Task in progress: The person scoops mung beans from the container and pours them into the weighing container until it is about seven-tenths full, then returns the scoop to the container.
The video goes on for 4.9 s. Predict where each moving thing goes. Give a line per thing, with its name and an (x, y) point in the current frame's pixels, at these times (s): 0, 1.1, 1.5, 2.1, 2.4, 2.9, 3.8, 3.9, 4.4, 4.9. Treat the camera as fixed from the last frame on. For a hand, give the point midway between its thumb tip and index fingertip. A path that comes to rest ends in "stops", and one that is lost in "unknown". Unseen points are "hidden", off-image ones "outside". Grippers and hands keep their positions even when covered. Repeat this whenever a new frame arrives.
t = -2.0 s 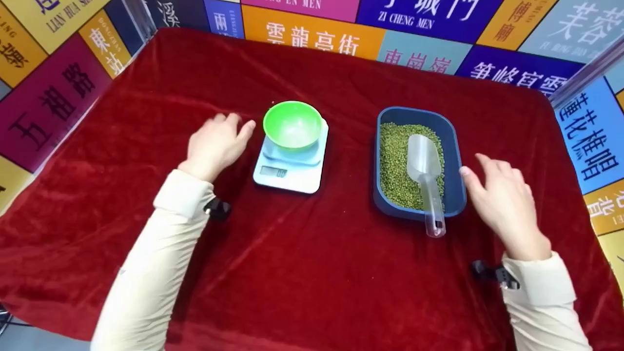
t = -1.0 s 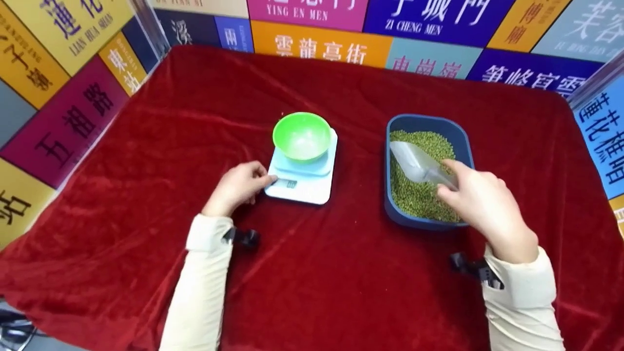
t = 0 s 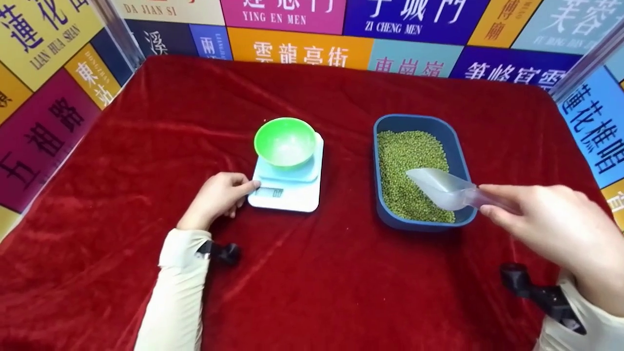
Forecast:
clear plastic scoop: (449, 191) (422, 191) (413, 188) (411, 186) (411, 186) (408, 186) (407, 177) (407, 176) (408, 177) (414, 172)
right hand: (480, 197) (449, 197) (438, 193) (436, 194) (436, 195) (432, 195) (425, 185) (425, 185) (427, 187) (436, 184)

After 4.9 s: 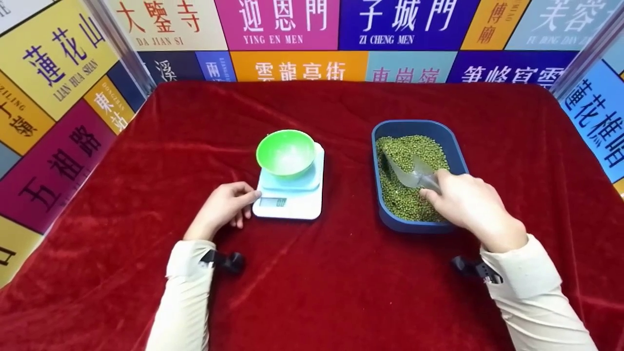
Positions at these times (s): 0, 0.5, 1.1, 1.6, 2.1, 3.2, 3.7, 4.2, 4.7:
clear plastic scoop: (413, 175) (418, 171) (420, 165) (421, 154) (426, 143) (426, 130) (431, 121) (426, 124) (422, 125)
right hand: (436, 184) (439, 182) (439, 175) (442, 167) (447, 160) (445, 149) (448, 144) (445, 146) (443, 147)

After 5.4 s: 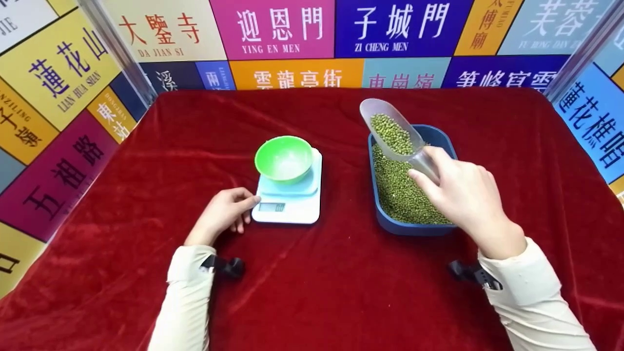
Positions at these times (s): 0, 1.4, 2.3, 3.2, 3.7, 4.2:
clear plastic scoop: (398, 141) (386, 150) (313, 143) (305, 141) (312, 145) (312, 151)
right hand: (424, 159) (412, 166) (345, 159) (344, 160) (345, 162) (348, 164)

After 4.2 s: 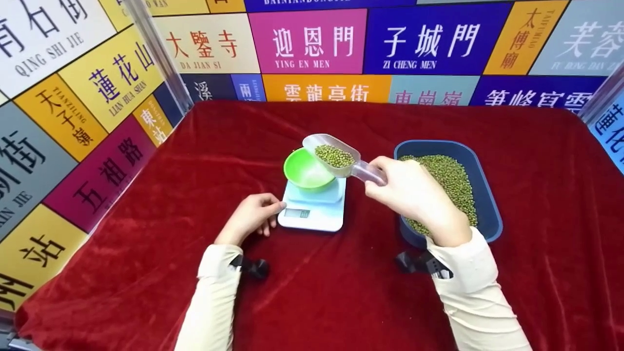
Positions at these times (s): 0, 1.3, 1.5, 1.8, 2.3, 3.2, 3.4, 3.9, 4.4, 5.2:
clear plastic scoop: (341, 161) (338, 160) (340, 159) (339, 158) (334, 163) (330, 163) (330, 163) (330, 161) (326, 163) (324, 164)
right hand: (375, 175) (378, 170) (378, 169) (373, 169) (365, 173) (361, 177) (362, 179) (360, 175) (353, 173) (350, 172)

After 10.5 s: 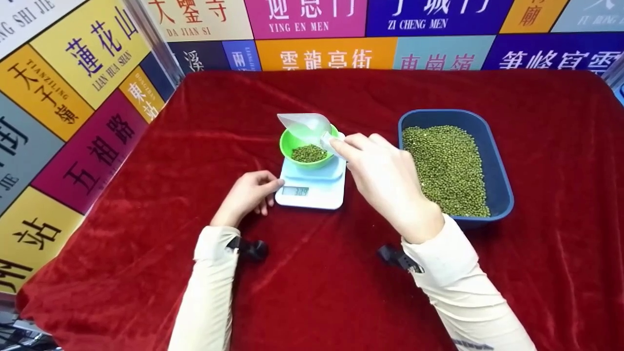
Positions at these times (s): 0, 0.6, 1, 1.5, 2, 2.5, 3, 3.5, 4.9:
clear plastic scoop: (314, 131) (315, 122) (322, 123) (347, 116) (389, 106) (464, 127) (475, 182) (480, 191) (450, 174)
right hand: (345, 144) (347, 137) (359, 136) (386, 130) (437, 131) (519, 140) (520, 173) (515, 175) (478, 165)

